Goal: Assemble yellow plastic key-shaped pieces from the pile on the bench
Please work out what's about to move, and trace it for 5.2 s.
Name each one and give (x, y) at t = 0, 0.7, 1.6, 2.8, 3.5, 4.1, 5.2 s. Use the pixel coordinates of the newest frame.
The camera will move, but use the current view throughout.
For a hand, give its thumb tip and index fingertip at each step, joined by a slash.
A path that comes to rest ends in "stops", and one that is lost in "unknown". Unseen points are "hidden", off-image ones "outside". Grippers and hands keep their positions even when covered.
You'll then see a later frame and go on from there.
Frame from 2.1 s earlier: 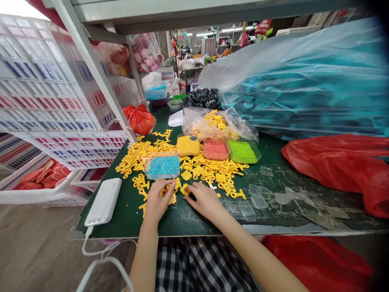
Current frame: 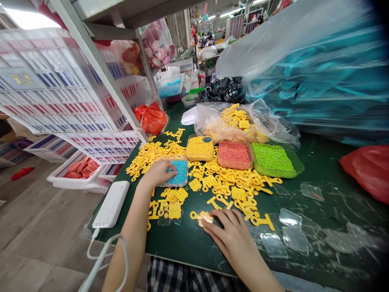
left hand: (176, 171)/(175, 172) (184, 178)/(183, 179) (209, 210)/(214, 207) (211, 220)/(213, 220) (199, 144)/(197, 145) (202, 144)/(199, 145) (211, 219)/(211, 221)
right hand: (206, 222)/(201, 221) (208, 226)/(207, 227) (208, 227)/(210, 230) (209, 228)/(211, 230) (206, 226)/(210, 230) (207, 226)/(210, 229) (208, 225)/(211, 224)

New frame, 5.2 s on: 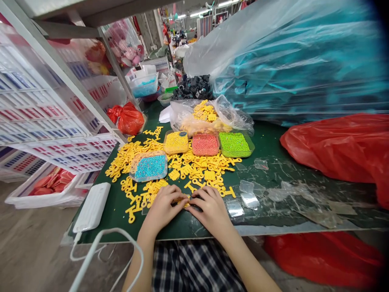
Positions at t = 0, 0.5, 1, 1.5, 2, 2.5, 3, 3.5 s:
yellow plastic key-shaped piece: (184, 204) (184, 201) (181, 201) (174, 201) (175, 202) (178, 201) (182, 200) (184, 199)
left hand: (187, 200)/(188, 201) (185, 203)/(188, 201) (181, 201)/(185, 202) (154, 191)/(158, 191) (167, 193)/(170, 191) (170, 195)/(173, 194) (178, 198)/(180, 195) (182, 194)/(186, 189)
right hand: (185, 205)/(188, 204) (190, 206)/(192, 203) (182, 150)/(183, 153) (181, 148)/(180, 146) (181, 200)/(183, 201) (183, 204)/(184, 204) (187, 205)/(189, 195) (188, 195)/(190, 191)

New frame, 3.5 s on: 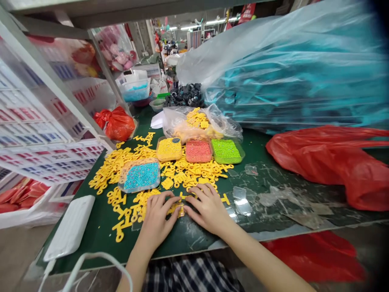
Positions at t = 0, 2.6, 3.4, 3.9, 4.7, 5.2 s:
left hand: (177, 204)/(180, 198) (207, 142)/(204, 142) (180, 206)/(180, 206) (177, 204)/(180, 203) (182, 209)/(181, 210) (182, 203)/(181, 205)
right hand: (183, 205)/(185, 200) (189, 194)/(192, 203) (184, 216)/(186, 209) stops

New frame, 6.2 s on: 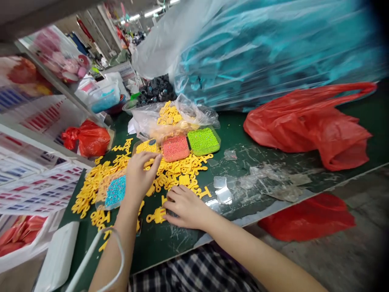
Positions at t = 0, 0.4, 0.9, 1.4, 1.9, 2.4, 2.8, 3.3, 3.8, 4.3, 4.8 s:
left hand: (159, 158)/(160, 160) (204, 139)/(203, 139) (205, 147)/(204, 147) (205, 146)/(204, 144) (203, 134)/(203, 135) (160, 216)/(163, 214) (162, 221)/(166, 217) (156, 220)/(161, 213) (162, 220)/(168, 211) (144, 221)/(150, 214) (164, 213)/(168, 200)
right hand: (163, 218)/(167, 208) (162, 211)/(169, 206) (165, 211)/(164, 203) (166, 213)/(160, 207) (165, 219)/(161, 217) (169, 222)/(169, 224) (169, 221)/(168, 222) (169, 219)/(170, 221) (170, 217)/(172, 220) (160, 203)/(155, 202) (184, 187)/(171, 194)

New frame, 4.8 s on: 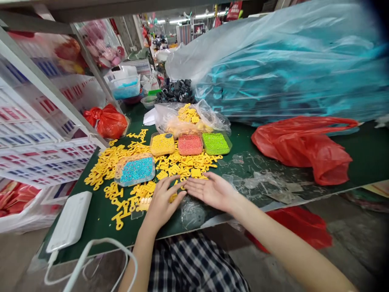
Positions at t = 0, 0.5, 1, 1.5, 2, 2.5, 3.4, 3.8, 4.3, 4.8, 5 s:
clear plastic square cover: hidden hidden hidden (217, 200) (217, 200) (217, 200) hidden hidden (168, 184) (172, 188) (171, 189)
left hand: (181, 192)/(186, 183) (159, 187)/(164, 183) (171, 190)/(175, 189) (166, 189)/(170, 189) (168, 191)/(173, 193) (169, 188)/(172, 190) (181, 197)/(184, 199) (143, 196)/(148, 194) (168, 193)/(167, 178) (173, 199)/(174, 185) (172, 199)/(173, 186)
right hand: (201, 174)/(190, 178) (219, 122)/(216, 123) (196, 177)/(195, 172) (212, 169)/(209, 164) (211, 163)/(210, 162) (193, 171)/(189, 168) (212, 211)/(218, 197) (218, 191)/(222, 196) (166, 181)/(166, 188) (169, 202)/(165, 185) (169, 189)/(168, 181)

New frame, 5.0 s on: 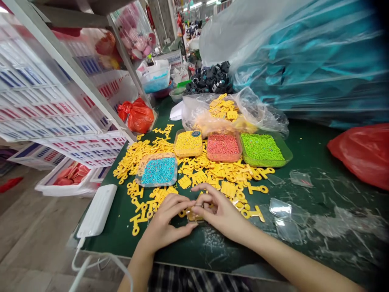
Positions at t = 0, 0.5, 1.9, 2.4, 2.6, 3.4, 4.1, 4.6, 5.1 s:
clear plastic square cover: (194, 210) (186, 202) hidden hidden hidden hidden hidden hidden hidden
clear plastic square cover: hidden (279, 208) (292, 212) (285, 244) (285, 266) hidden hidden hidden hidden
clear plastic square cover: hidden hidden hidden hidden hidden (327, 223) (296, 239) (284, 243) (275, 249)
left hand: (194, 220)/(197, 205) (187, 210)/(187, 195) (255, 220)/(254, 194) (266, 225)/(261, 235) (259, 235)/(251, 253) (252, 203)/(248, 217) (288, 251)/(290, 231) (268, 238)/(259, 242) (267, 235)/(258, 241)
right hand: (192, 209)/(191, 195) (205, 199)/(204, 203) (280, 209)/(282, 201) (286, 226)/(266, 217) (310, 225)/(275, 207) (301, 210)/(307, 198) (286, 239)/(292, 225) (272, 242)/(268, 229) (259, 242)/(257, 234)

